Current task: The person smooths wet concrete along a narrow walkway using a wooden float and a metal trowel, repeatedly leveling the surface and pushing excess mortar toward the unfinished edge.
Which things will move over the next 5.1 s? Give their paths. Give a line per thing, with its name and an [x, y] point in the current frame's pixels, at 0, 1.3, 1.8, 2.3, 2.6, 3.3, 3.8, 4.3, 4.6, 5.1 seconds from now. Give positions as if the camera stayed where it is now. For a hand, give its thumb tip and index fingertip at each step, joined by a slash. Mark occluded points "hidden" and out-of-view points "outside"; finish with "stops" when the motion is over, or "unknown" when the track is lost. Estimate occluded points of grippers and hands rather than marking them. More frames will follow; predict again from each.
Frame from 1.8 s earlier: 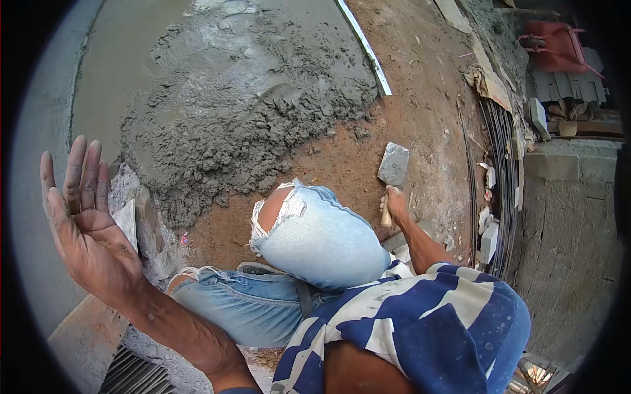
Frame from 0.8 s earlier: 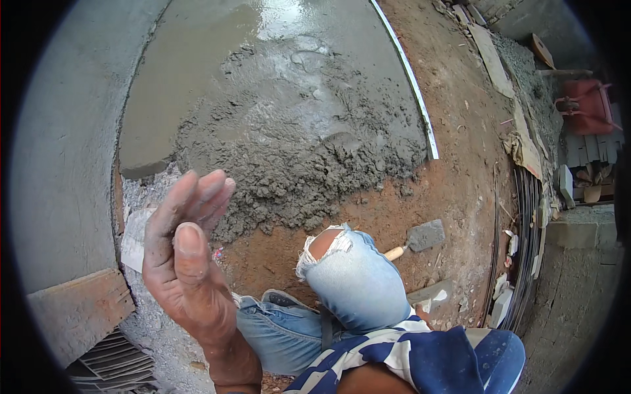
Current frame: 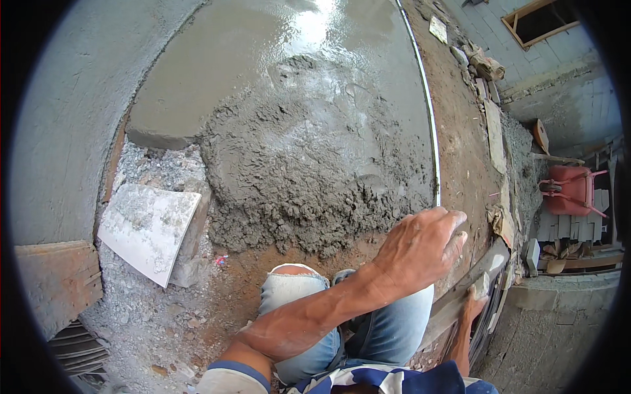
wooden concrete float: [465, 297] [279, 111] [306, 104] [326, 109] [336, 110] [364, 125] [389, 171] [355, 125] [318, 108] [279, 112]
left hand: [461, 237]/[457, 216] [157, 239]/[164, 225] [165, 237]/[165, 219] [162, 247]/[159, 225] [157, 258]/[157, 229] [153, 269]/[152, 234] [159, 303]/[152, 260] [182, 276]/[175, 243] [182, 262]/[178, 234] [190, 240]/[175, 223]
right hand: [472, 290]/[483, 294] [272, 97]/[282, 91] [301, 85]/[308, 84] [322, 89]/[329, 91] [335, 93]/[341, 96] [365, 110]/[369, 113] [397, 158]/[399, 159] [363, 107]/[366, 113] [328, 87]/[331, 95] [273, 96]/[280, 88]

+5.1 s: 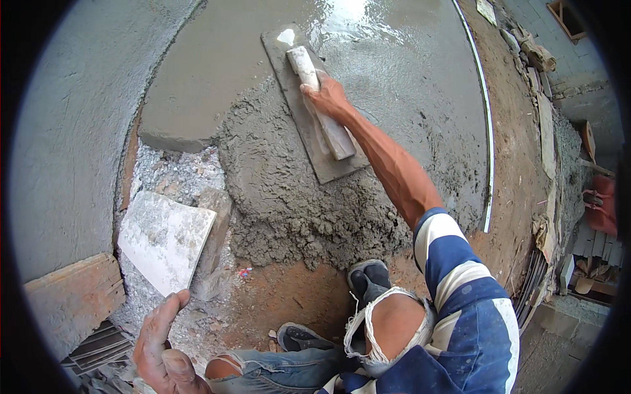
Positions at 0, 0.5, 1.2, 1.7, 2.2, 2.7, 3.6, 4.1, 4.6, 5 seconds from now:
wooden concrete float: [315, 102] [407, 103] [392, 92] [331, 114] [314, 149] [371, 177] [320, 159] [346, 199] [344, 150] [317, 165]
left hand: [171, 365]/[168, 295] [173, 369]/[165, 304] [183, 349]/[177, 300] [191, 368]/[179, 309] outside/[181, 329] outside/[202, 361] outside/[194, 392] outside outside outside
right hand: [306, 84]/[315, 73] [410, 83]/[418, 85] [398, 69]/[399, 75] [325, 100]/[328, 90] [316, 151]/[313, 126] [384, 196]/[381, 168] [313, 152]/[317, 136] [347, 202]/[345, 184] [336, 135]/[343, 130] [308, 160]/[313, 150]

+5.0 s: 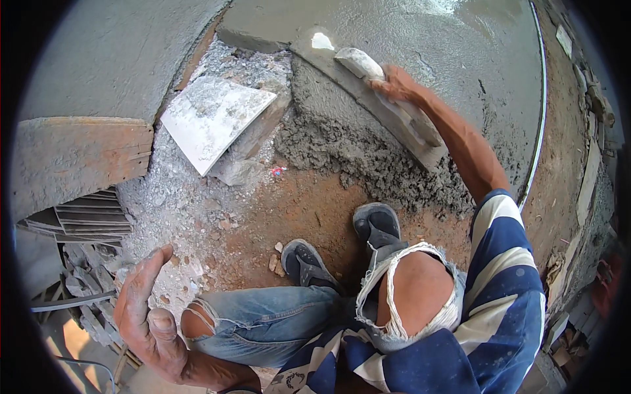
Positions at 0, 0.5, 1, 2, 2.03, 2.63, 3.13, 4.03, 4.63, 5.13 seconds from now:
wooden concrete float: [377, 94] [367, 110] [375, 84] [427, 101] [418, 89] [432, 54] [477, 99] [422, 54] [464, 57] [495, 121]
left hand: [164, 312]/[154, 252] [179, 280]/[170, 222] [169, 253]/[167, 209] [244, 191]/[231, 167] [244, 188]/[233, 166] [258, 141]/[251, 134] [268, 159]/[258, 141] [250, 156]/[248, 147] unknown
right hand: [370, 85]/[376, 81] [359, 109]/[370, 97] [369, 61]/[384, 61] [436, 86]/[438, 89] [422, 73]/[427, 75] [427, 25]/[435, 33] [484, 76]/[486, 87] [417, 30]/[423, 32] [465, 30]/[470, 42] [505, 100]/[505, 112]

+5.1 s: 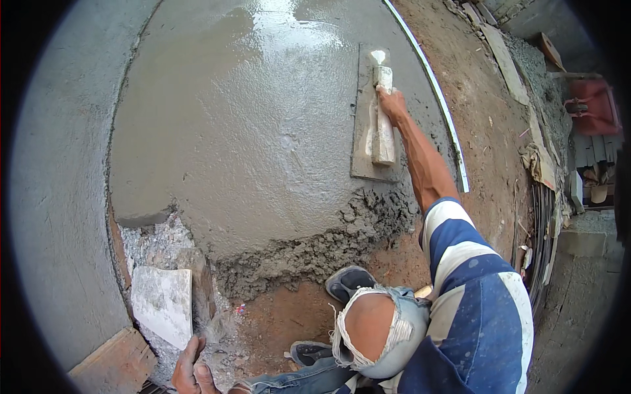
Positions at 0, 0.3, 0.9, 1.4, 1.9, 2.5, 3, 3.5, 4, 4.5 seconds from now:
wooden concrete float: [379, 114] [410, 179] [260, 117] [250, 89] [300, 75] [377, 147] [343, 141] [416, 193] [330, 194] [221, 342]
left hand: [199, 363]/[195, 343] outside/[195, 376] [200, 388]/[192, 369] [187, 364]/[185, 351] [187, 345]/[185, 332] outside/[195, 388] outside outside/[193, 378] outside/[234, 384] outside/[212, 393]
right hand: [374, 88]/[383, 96] [417, 154]/[417, 157] [250, 117]/[259, 101] [237, 76]/[247, 76] [293, 58]/[304, 63] [381, 138]/[384, 140] [337, 139]/[343, 131] [416, 196]/[418, 191] [390, 243]/[371, 211] [248, 358]/[223, 345]

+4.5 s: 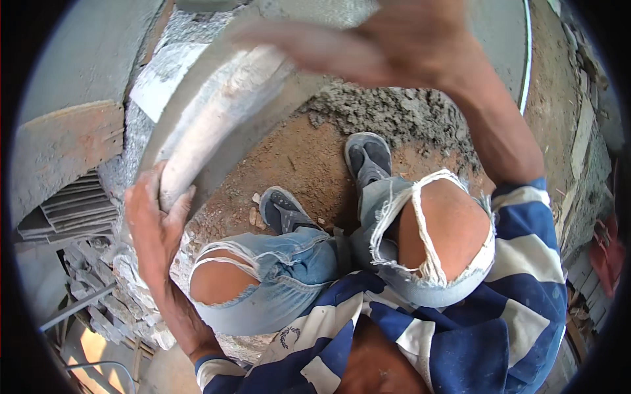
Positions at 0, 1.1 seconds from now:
wooden concrete float: [222, 108] [222, 194]
left hand: [182, 199]/[160, 170] [130, 189]/[124, 172]
right hand: [328, 18]/outside [425, 220]/[424, 222]

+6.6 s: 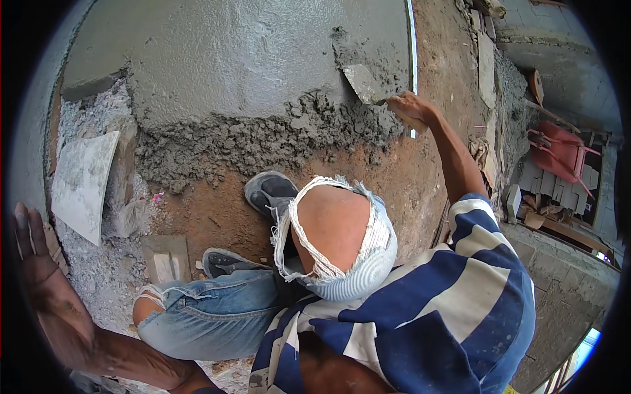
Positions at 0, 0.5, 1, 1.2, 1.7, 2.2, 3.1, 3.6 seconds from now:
metal trowel with wooden handle: [373, 93] [382, 115] [517, 110] [414, 151] [382, 220] [381, 221] stops
wooden concrete float: [167, 264] [167, 264] [167, 264] [167, 264] [167, 264] [182, 223] [334, 76] [392, 110]
right hand: [388, 101]/[392, 113] [391, 128]/[393, 134] [473, 125]/[477, 131] [399, 178]/[401, 181] [388, 201]/[394, 196] [183, 255]/[152, 229] [359, 107]/[368, 89] [395, 106]/[404, 106]

